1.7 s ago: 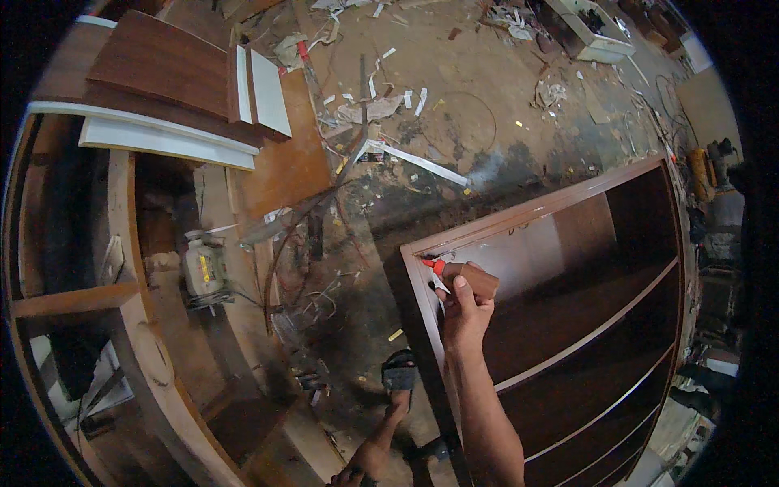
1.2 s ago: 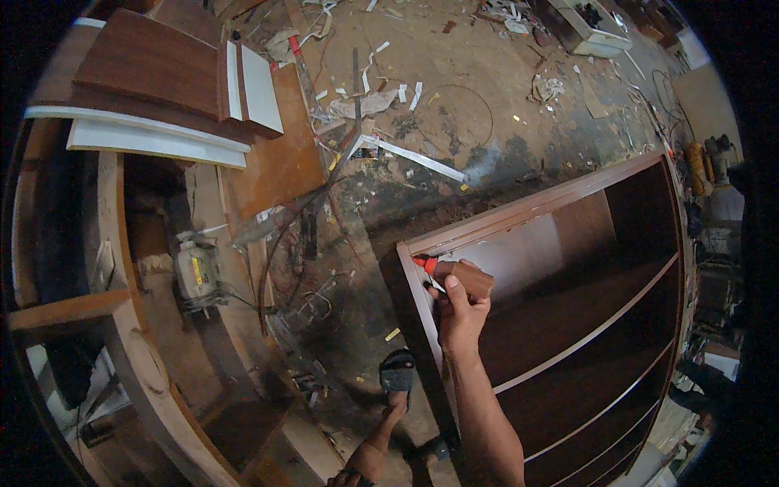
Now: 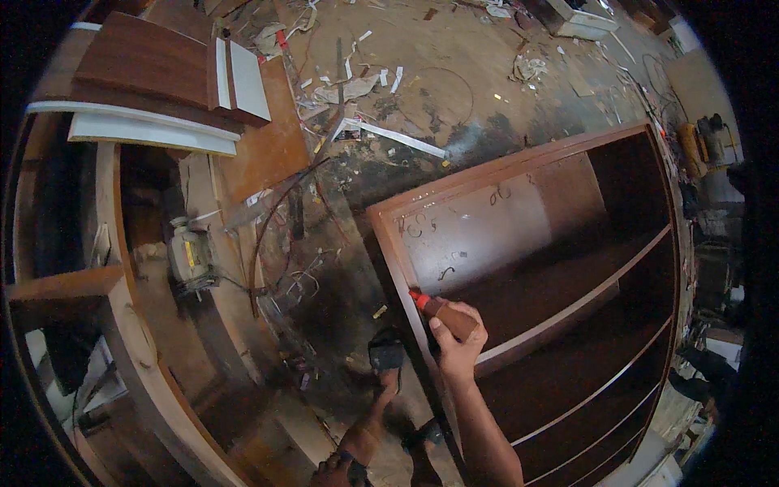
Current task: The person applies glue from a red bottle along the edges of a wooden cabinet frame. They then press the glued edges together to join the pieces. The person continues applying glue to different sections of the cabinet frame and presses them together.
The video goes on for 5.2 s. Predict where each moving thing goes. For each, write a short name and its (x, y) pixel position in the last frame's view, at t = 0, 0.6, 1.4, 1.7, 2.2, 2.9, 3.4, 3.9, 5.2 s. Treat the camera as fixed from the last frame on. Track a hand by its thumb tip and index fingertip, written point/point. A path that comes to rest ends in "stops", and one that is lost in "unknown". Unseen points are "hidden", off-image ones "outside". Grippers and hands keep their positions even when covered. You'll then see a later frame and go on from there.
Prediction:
brown glue bottle with red nozzle: (446, 314) (471, 408) (488, 462) (492, 474) outside outside outside outside outside
left hand: (364, 478)/(352, 456) outside/(369, 477) outside outside outside outside outside outside outside
right hand: (432, 321)/(449, 308) (459, 413)/(471, 402) (480, 465)/(489, 458) (485, 477)/(493, 470) outside outside outside outside outside

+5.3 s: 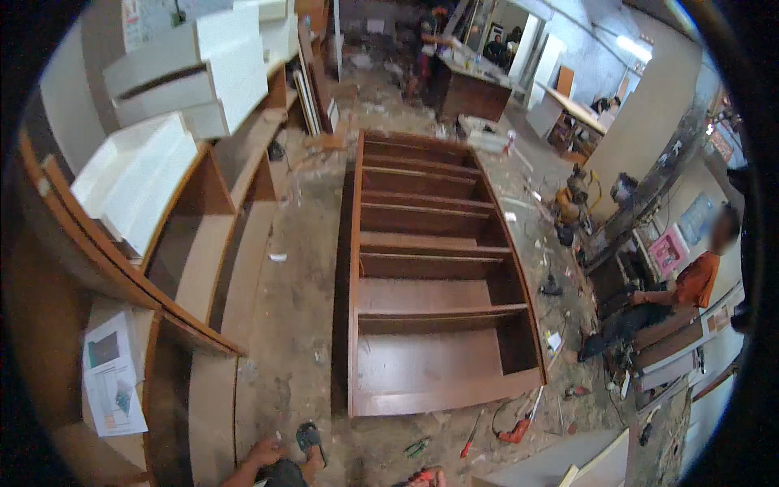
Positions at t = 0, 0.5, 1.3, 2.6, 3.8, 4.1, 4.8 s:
brown glue bottle with red nozzle: (424, 478) (499, 481) (596, 462) (465, 346) (533, 336) (548, 334) (547, 336)
left hand: (285, 452)/(280, 444) outside (417, 420)/(420, 413) (405, 385)/(388, 378) (402, 391)/(395, 384) (390, 390)/(384, 376) (374, 391)/(365, 374)
right hand: (438, 471)/(433, 480) outside (605, 464)/(602, 462) (469, 341)/(466, 345) (555, 315)/(549, 316) (559, 323)/(551, 324) (551, 331)/(543, 328)

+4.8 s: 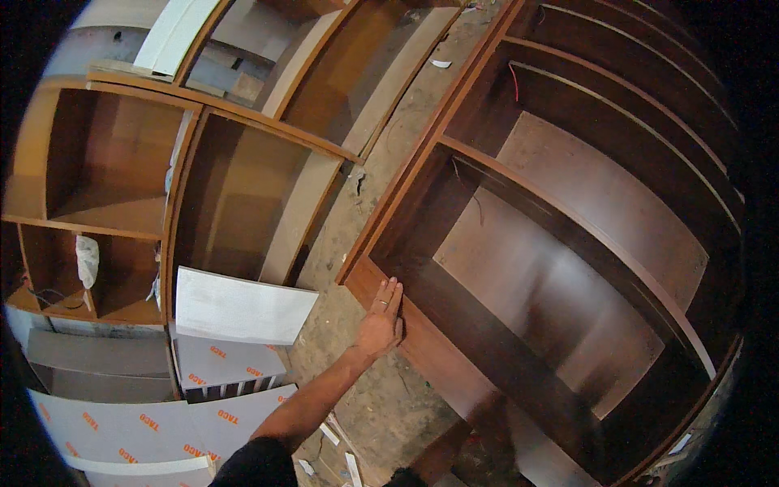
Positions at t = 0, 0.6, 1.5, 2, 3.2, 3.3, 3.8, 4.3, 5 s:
left hand: (388, 301)/(392, 269) (373, 283)/(380, 271) (516, 438)/(527, 414) (547, 467)/(566, 443) (586, 472)/(603, 449) (553, 474)/(569, 450) (556, 453)/(558, 432) (442, 323)/(414, 299) (411, 290)/(391, 268)

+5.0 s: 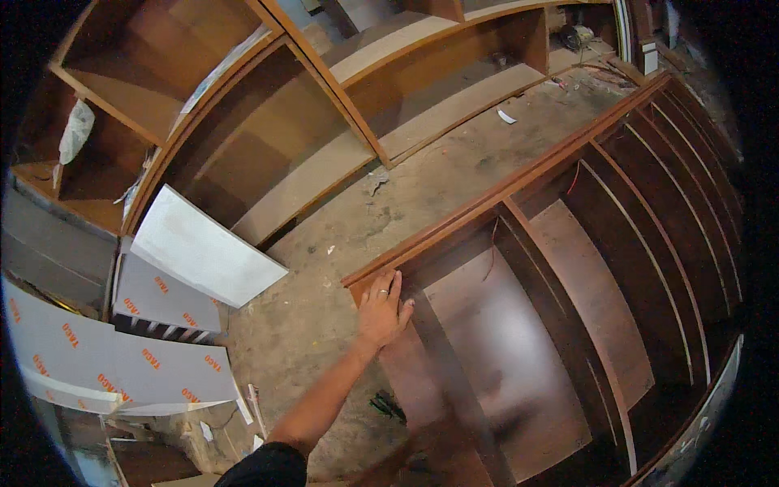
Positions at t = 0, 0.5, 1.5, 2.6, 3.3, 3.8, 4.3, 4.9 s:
brown glue bottle with red nozzle: hidden hidden hidden (518, 438) (532, 447) (518, 449) (508, 409) (450, 292)
left hand: (409, 304)/(398, 276) (434, 287)/(427, 251) (432, 284)/(434, 251) (397, 271)/(418, 245) (383, 268)/(403, 244) (382, 288)/(382, 263) (366, 332)/(374, 337) (381, 344)/(385, 361)
right hand: outside outside/(591, 484) outside/(572, 466) (527, 440)/(524, 420) (544, 452)/(543, 429) (529, 446)/(522, 445) (522, 406)/(512, 393) (454, 293)/(451, 292)

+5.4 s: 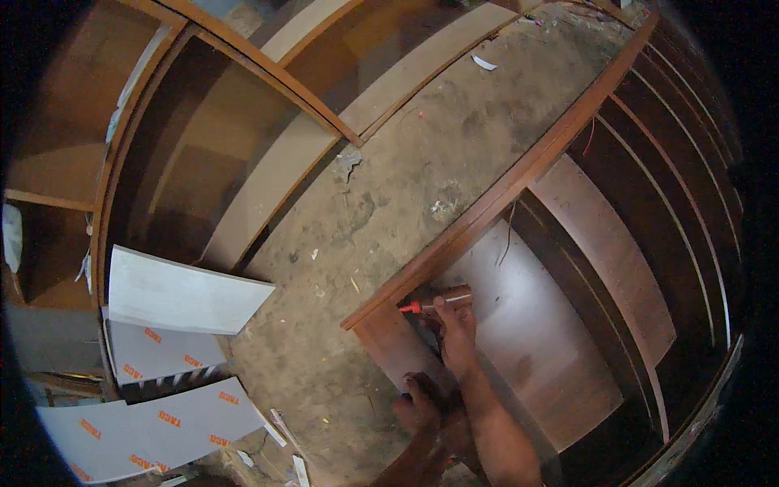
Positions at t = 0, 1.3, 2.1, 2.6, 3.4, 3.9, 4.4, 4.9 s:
brown glue bottle with red nozzle: (441, 301) (434, 300) (435, 306) (439, 318) (541, 463) outside outside outside
left hand: (406, 376)/(422, 392) (402, 376)/(413, 393) (404, 377)/(414, 391) (407, 374)/(423, 385) (385, 360)/(397, 355) (389, 385)/(393, 380) (388, 428)/(397, 426) (398, 445)/(406, 443)
right hand: (440, 300)/(439, 297) (422, 306)/(430, 292) (420, 313)/(426, 303) (425, 325)/(424, 316) (527, 468)/(539, 456) outside outside outside

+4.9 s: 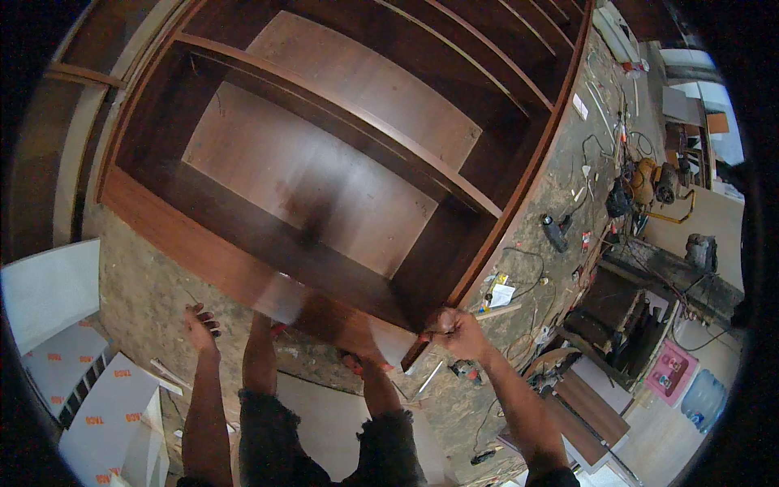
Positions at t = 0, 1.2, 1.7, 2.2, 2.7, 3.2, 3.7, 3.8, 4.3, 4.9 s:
brown glue bottle with red nozzle: (442, 324) (549, 320) (473, 141) (272, 24) (228, 12) (222, 17) (218, 16) (217, 18) (275, 38) (435, 134)
left hand: (187, 305)/(202, 306) (265, 300)/(240, 287) (225, 289)/(218, 291) (190, 265)/(202, 266) (193, 269)/(208, 269) (190, 269)/(206, 271) (189, 269)/(205, 271) (190, 269)/(208, 270) (187, 270)/(197, 272) (179, 274)/(181, 276)
right hand: (431, 335)/(430, 324) (581, 310)/(573, 322) (490, 126)/(467, 134) (272, 15)/(267, 26) (222, 7)/(226, 12) (214, 16)/(220, 17) (211, 17)/(218, 13) (210, 17)/(218, 12) (266, 39)/(275, 32) (428, 139)/(430, 127)

